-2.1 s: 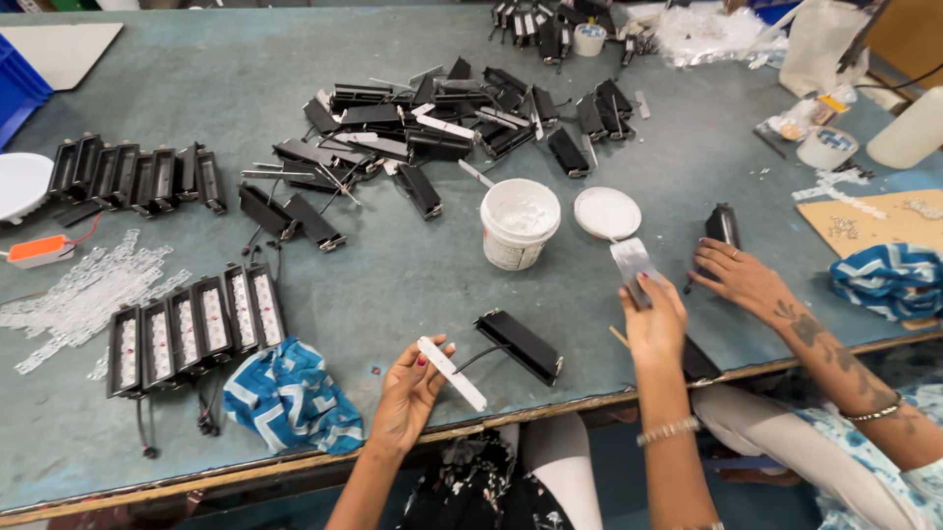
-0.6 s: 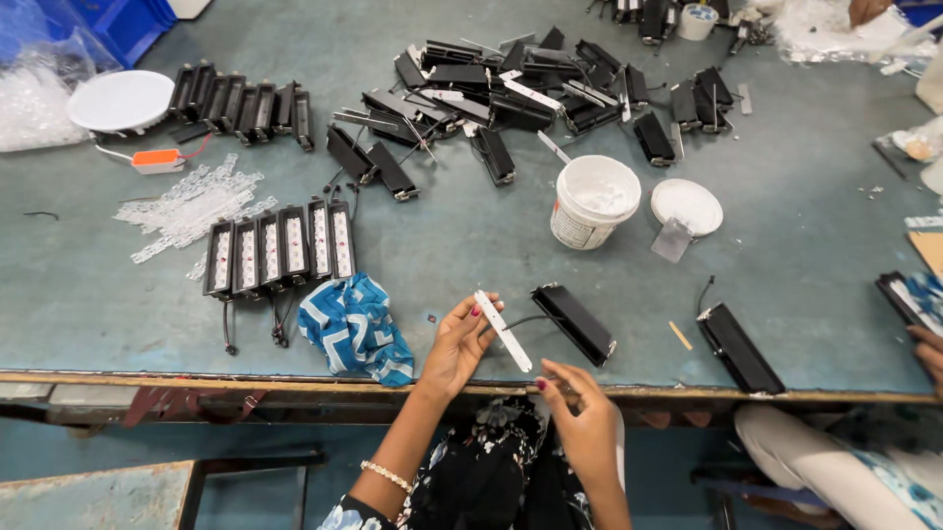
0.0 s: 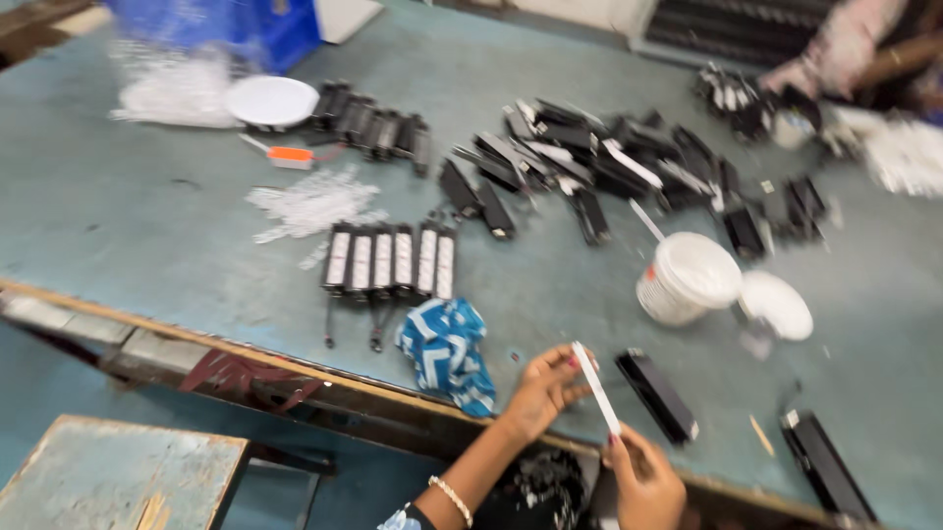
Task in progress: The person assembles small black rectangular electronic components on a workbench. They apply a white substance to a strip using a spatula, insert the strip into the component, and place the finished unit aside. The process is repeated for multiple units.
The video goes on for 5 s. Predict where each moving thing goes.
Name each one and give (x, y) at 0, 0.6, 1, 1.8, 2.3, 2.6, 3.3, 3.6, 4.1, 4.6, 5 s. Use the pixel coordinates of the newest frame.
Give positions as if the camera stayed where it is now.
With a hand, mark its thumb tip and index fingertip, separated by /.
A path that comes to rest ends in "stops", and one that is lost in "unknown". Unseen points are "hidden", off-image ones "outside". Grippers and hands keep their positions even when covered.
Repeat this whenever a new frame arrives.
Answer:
white LED strip: (597, 389) (603, 369) (603, 382) (590, 372) (559, 386) (571, 373) (614, 376) (629, 392) (621, 398) (617, 406) (645, 411)
blue and white zigzag cloth: (445, 353) (445, 353) (453, 352) (492, 369) (489, 368) (514, 356) (515, 354) (510, 352) (511, 351) (502, 349) (523, 345)
left hand: (574, 363)/(584, 353) (463, 324)/(517, 323) (444, 332)/(454, 320) (502, 364)/(508, 361) (514, 354)/(517, 347) (532, 327)/(537, 309) (527, 342)/(544, 329) (513, 337)/(524, 321) (516, 336)/(521, 315) (500, 337)/(518, 321) (531, 332)/(542, 312)
right hand: (621, 439)/(622, 427) (624, 421)/(613, 408) (624, 440)/(615, 428) (610, 431)/(596, 419) (587, 417)/(575, 409) (599, 420)/(585, 413) (649, 427)/(627, 414) (668, 441)/(644, 428) (661, 453)/(634, 437) (655, 462)/(631, 447) (675, 469)/(649, 451)

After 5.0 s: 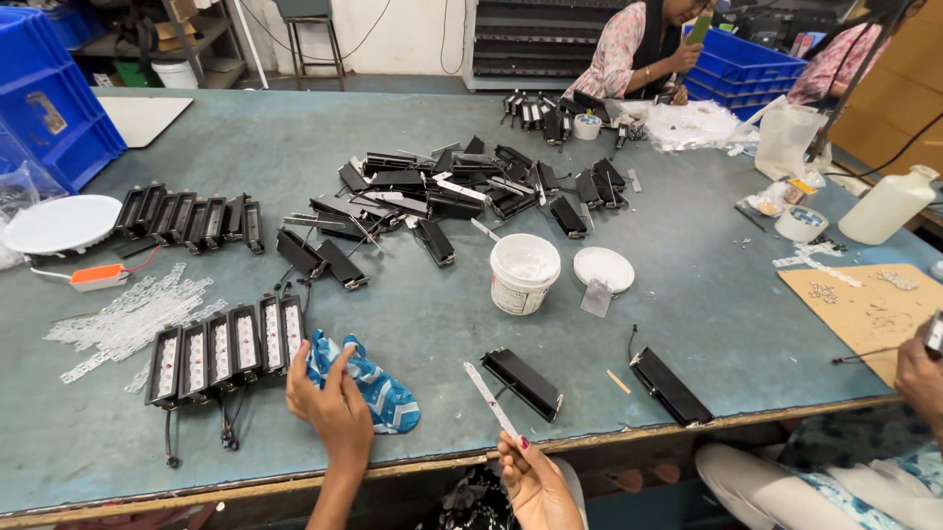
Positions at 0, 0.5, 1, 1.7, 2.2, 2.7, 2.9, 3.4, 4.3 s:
white LED strip: (492, 402) (473, 401) (464, 415) (427, 414) (427, 421) (427, 422) (426, 421) (410, 425) (348, 429)
black rectangular housing with wire: (522, 383) (522, 383) (522, 383) (507, 392) (501, 414) (497, 416) (498, 414) (513, 421) (454, 420)
blue and white zigzag cloth: (364, 387) (326, 393) stops
left hand: (347, 374)/(352, 351) (459, 415)/(462, 400) (460, 416)/(462, 404) (424, 413)/(432, 412) (421, 416)/(431, 417) (421, 418)/(430, 418) (421, 416)/(431, 419) (410, 420)/(414, 419) (340, 422)/(346, 420)
right hand: (528, 443)/(507, 437) (515, 434)/(500, 426) (503, 454)/(490, 440) (510, 411)/(521, 389) (518, 409)/(514, 395) (489, 427)/(513, 413) (487, 438)/(512, 420) (509, 442)/(528, 423) (443, 447)/(470, 428)

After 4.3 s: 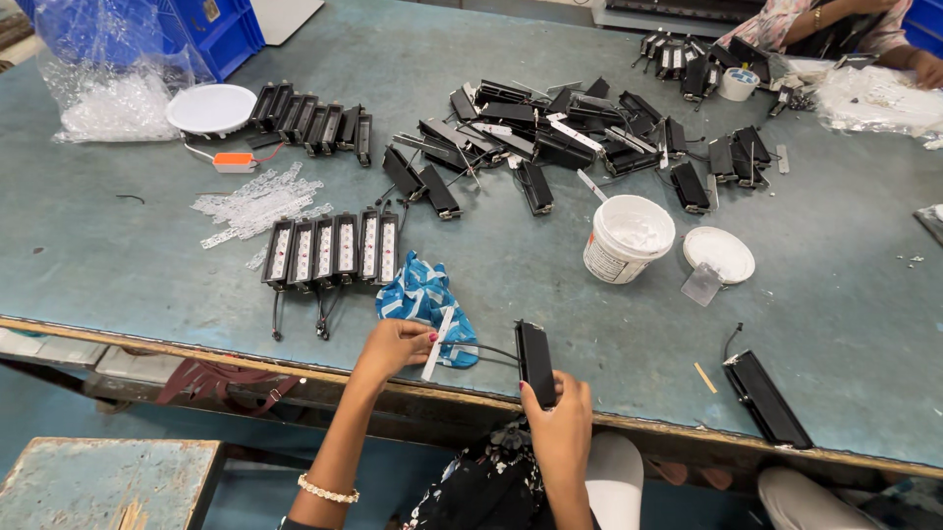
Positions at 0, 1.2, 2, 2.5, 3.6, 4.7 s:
white LED strip: (438, 343) (419, 348) (419, 348) (419, 348) (419, 348) hidden
black rectangular housing with wire: (535, 365) (523, 368) (525, 368) (518, 367) (510, 357) (506, 357)
left hand: (433, 335)/(437, 335) (504, 366)/(504, 385) (495, 356)/(496, 345) (488, 355)/(490, 352) (486, 354)/(486, 348) (465, 336)/(463, 327)
right hand: (524, 385)/(552, 376) (545, 388)/(536, 378) (532, 379)/(517, 383) (524, 378)/(516, 377) (508, 377)/(529, 357) (508, 379)/(521, 355)

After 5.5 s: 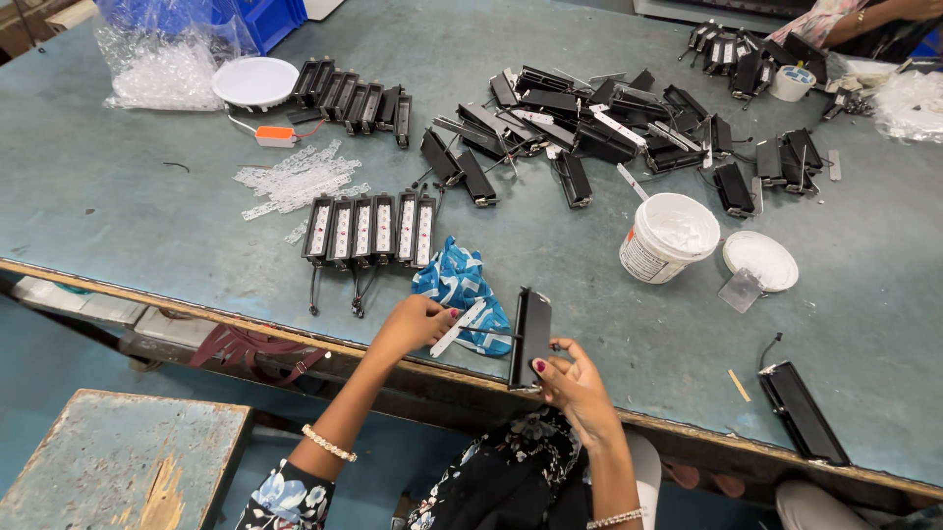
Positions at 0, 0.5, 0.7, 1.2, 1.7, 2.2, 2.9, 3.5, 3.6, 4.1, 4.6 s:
white LED strip: (458, 327) (467, 327) (497, 341) (541, 344) (550, 341) (559, 340) (566, 350) (573, 331) (573, 339) (569, 331) (558, 337)
black rectangular housing with wire: (530, 340) (544, 331) (586, 373) (620, 366) (627, 370) (643, 366) (648, 368) (638, 370) (645, 371) (634, 370) (631, 366)
left hand: (454, 314)/(451, 326) (458, 317)/(477, 328) (489, 334)/(505, 344) (543, 333)/(546, 347) (567, 334)/(560, 337) (587, 327)/(603, 336) (577, 330)/(600, 329) (586, 333)/(598, 329) (586, 332)/(600, 332) (581, 341)/(584, 333) (565, 334)/(569, 335)
right hand: (537, 364)/(542, 345) (556, 358)/(560, 331) (593, 399)/(599, 372) (642, 378)/(639, 375) (652, 380)/(651, 381) (671, 371)/(666, 372) (677, 370)/(671, 370) (659, 371)/(667, 374) (662, 369)/(675, 371) (657, 379)/(663, 378) (653, 374)/(651, 372)

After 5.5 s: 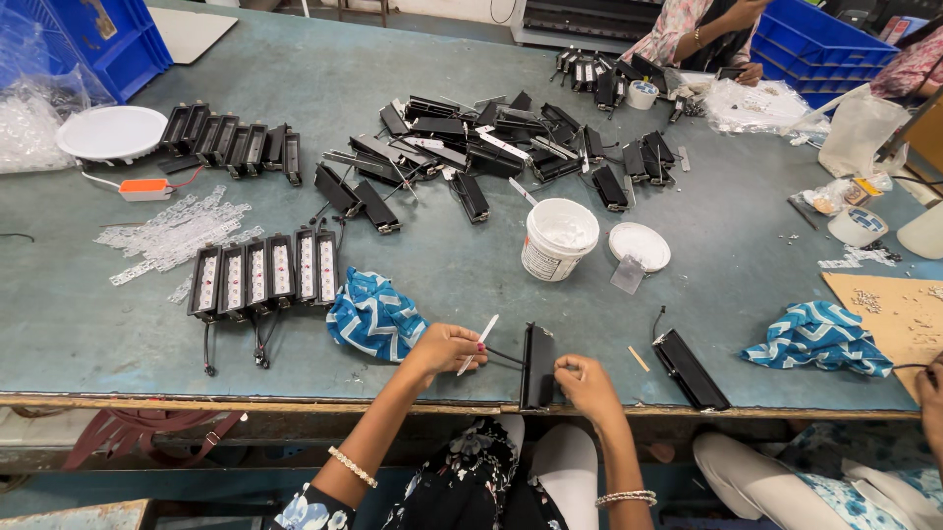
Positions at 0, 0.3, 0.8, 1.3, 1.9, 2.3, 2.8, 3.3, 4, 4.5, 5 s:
white LED strip: (477, 344) (480, 341) (482, 346) (475, 348) (476, 357) (475, 361) (479, 358) (483, 357) (486, 358) stops
black rectangular housing with wire: (538, 368) (534, 367) (526, 374) (514, 370) (512, 371) (505, 368) stops
right hand: (556, 371)/(553, 370) (555, 376)/(553, 374) (545, 371)/(545, 364) (533, 378)/(535, 372) (530, 373)/(533, 373) (523, 378)/(533, 384) (524, 376)/(525, 377) (523, 373)/(529, 374) (527, 369)/(530, 367) stops

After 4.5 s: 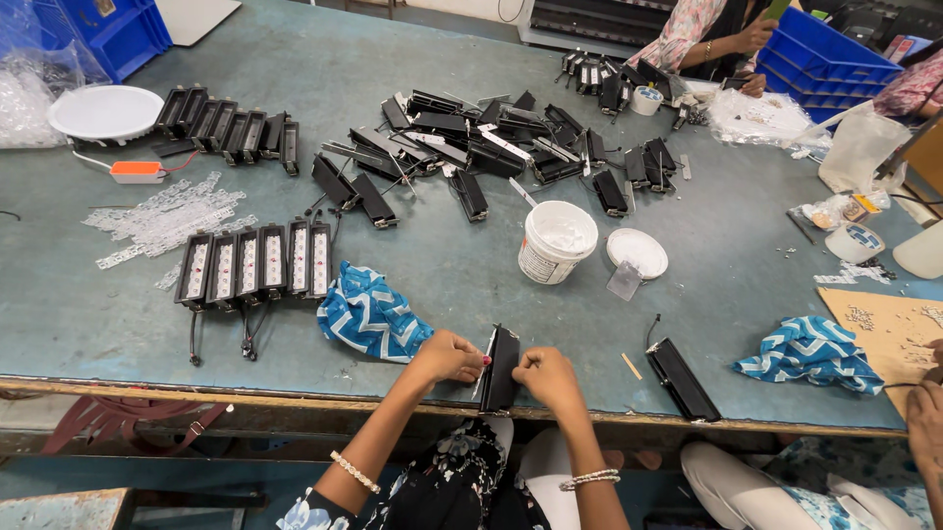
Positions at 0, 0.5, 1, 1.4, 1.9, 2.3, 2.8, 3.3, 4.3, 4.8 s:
white LED strip: (485, 364) (487, 365) (490, 366) (493, 365) (494, 370) (497, 371) (502, 371) (507, 372) (518, 374) (509, 372)
left hand: (487, 357)/(482, 362) (488, 360)/(484, 364) (491, 362)/(486, 366) (486, 365)/(488, 362) (487, 368)/(492, 364) (489, 371)/(493, 363) (487, 373)/(499, 360) (490, 399)/(506, 371) (515, 374)/(508, 366) (503, 369)/(504, 364)

